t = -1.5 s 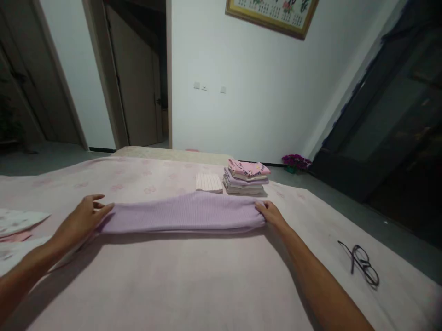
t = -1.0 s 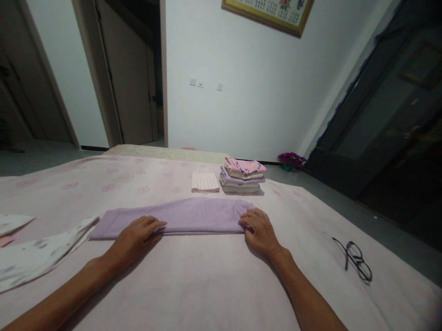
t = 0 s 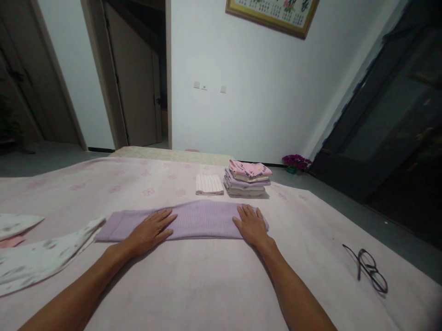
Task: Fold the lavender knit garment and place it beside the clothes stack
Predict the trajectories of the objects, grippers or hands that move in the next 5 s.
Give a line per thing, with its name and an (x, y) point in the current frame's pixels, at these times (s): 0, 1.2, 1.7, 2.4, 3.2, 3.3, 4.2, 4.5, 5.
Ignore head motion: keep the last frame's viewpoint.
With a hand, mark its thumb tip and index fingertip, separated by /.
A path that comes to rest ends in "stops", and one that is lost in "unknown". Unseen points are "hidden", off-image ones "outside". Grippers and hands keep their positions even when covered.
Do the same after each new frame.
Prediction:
left hand: (172, 233)/(176, 217) (121, 214)/(120, 213) (123, 209)/(121, 214) (112, 210)/(109, 215) (112, 209)/(106, 214) (120, 210)/(113, 218) (119, 210)/(115, 215) (126, 206)/(125, 204) (192, 233)/(194, 216)
right hand: (235, 219)/(239, 207) (244, 216)/(244, 209) (260, 210)/(261, 208) (253, 210)/(257, 210) (256, 212)/(261, 213) (256, 211)/(261, 212) (254, 211)/(261, 213) (254, 207)/(260, 199) (221, 221)/(223, 208)

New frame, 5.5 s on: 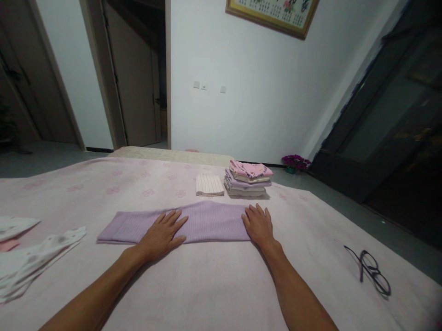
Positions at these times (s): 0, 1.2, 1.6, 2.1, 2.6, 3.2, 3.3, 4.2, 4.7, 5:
left hand: (185, 237)/(187, 218) (198, 241)/(201, 225) (203, 201)/(202, 199) (202, 215)/(202, 217) (204, 219)/(203, 220) (196, 230)/(205, 223) (195, 230)/(205, 222) (118, 220)/(109, 229) (115, 217)/(109, 223) (111, 221)/(106, 224)
right hand: (243, 215)/(245, 209) (239, 222)/(235, 223) (218, 235)/(211, 234) (242, 227)/(237, 221) (250, 241)/(244, 241) (258, 251)/(250, 251) (261, 251)/(256, 255) (263, 240)/(251, 229) (264, 239)/(257, 236) (265, 238)/(261, 238)

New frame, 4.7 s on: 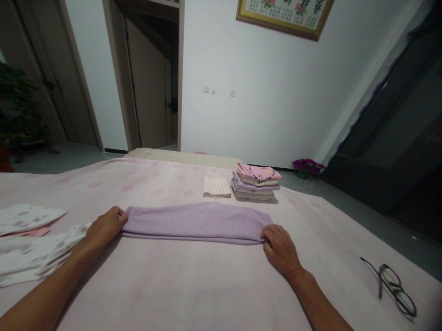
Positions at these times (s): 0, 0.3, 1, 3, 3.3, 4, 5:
lavender knit garment: (196, 223) (194, 223) (195, 221) (193, 224) (203, 223) (229, 223) (239, 217)
left hand: (129, 212)/(123, 218) (125, 216)/(121, 219) (206, 231)/(208, 216) (133, 215)/(123, 223) (155, 200)/(151, 204) (222, 218)/(221, 209) (207, 231)/(219, 214)
right hand: (270, 243)/(263, 240) (272, 242)/(267, 242) (209, 227)/(211, 213) (253, 225)/(253, 216) (242, 225)/(236, 218) (235, 216)/(231, 210) (264, 202)/(264, 193)

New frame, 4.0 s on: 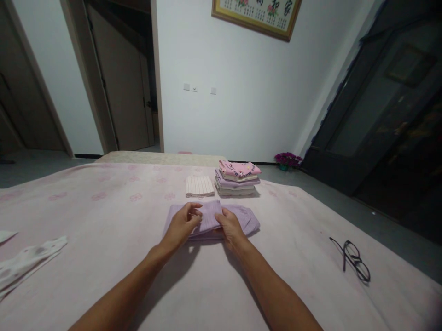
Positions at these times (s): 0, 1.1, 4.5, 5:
lavender knit garment: (209, 221) (219, 214) (198, 226) (209, 219)
left hand: (200, 217)/(201, 208) (188, 232)/(200, 213) (197, 205)/(197, 204) (208, 218)/(209, 208)
right hand: (214, 213)/(211, 208) (241, 197)/(242, 188) (196, 205)/(191, 206) (218, 214)/(216, 204)

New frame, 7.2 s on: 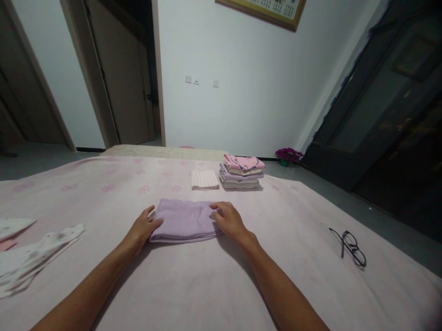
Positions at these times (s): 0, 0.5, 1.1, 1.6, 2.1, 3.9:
left hand: (164, 217)/(153, 206) (168, 236)/(175, 226) (155, 238)/(169, 230) (156, 236)/(164, 229) (153, 245)/(162, 240) (165, 210)/(165, 214)
right hand: (216, 214)/(210, 208) (208, 236)/(199, 232) (210, 236)/(201, 232) (212, 232)/(204, 231) (215, 237)/(207, 238) (182, 232)/(185, 215)

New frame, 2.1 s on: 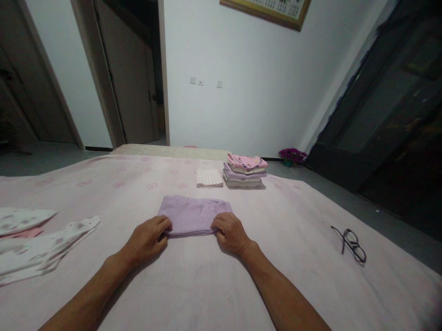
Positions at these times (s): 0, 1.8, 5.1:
lavender knit garment: (194, 215) (194, 213) (209, 171)
left hand: (163, 236)/(171, 233) (173, 205)/(173, 209) (172, 210)/(176, 202)
right hand: (220, 232)/(213, 232) (189, 226)/(191, 210) (216, 170)/(218, 169)

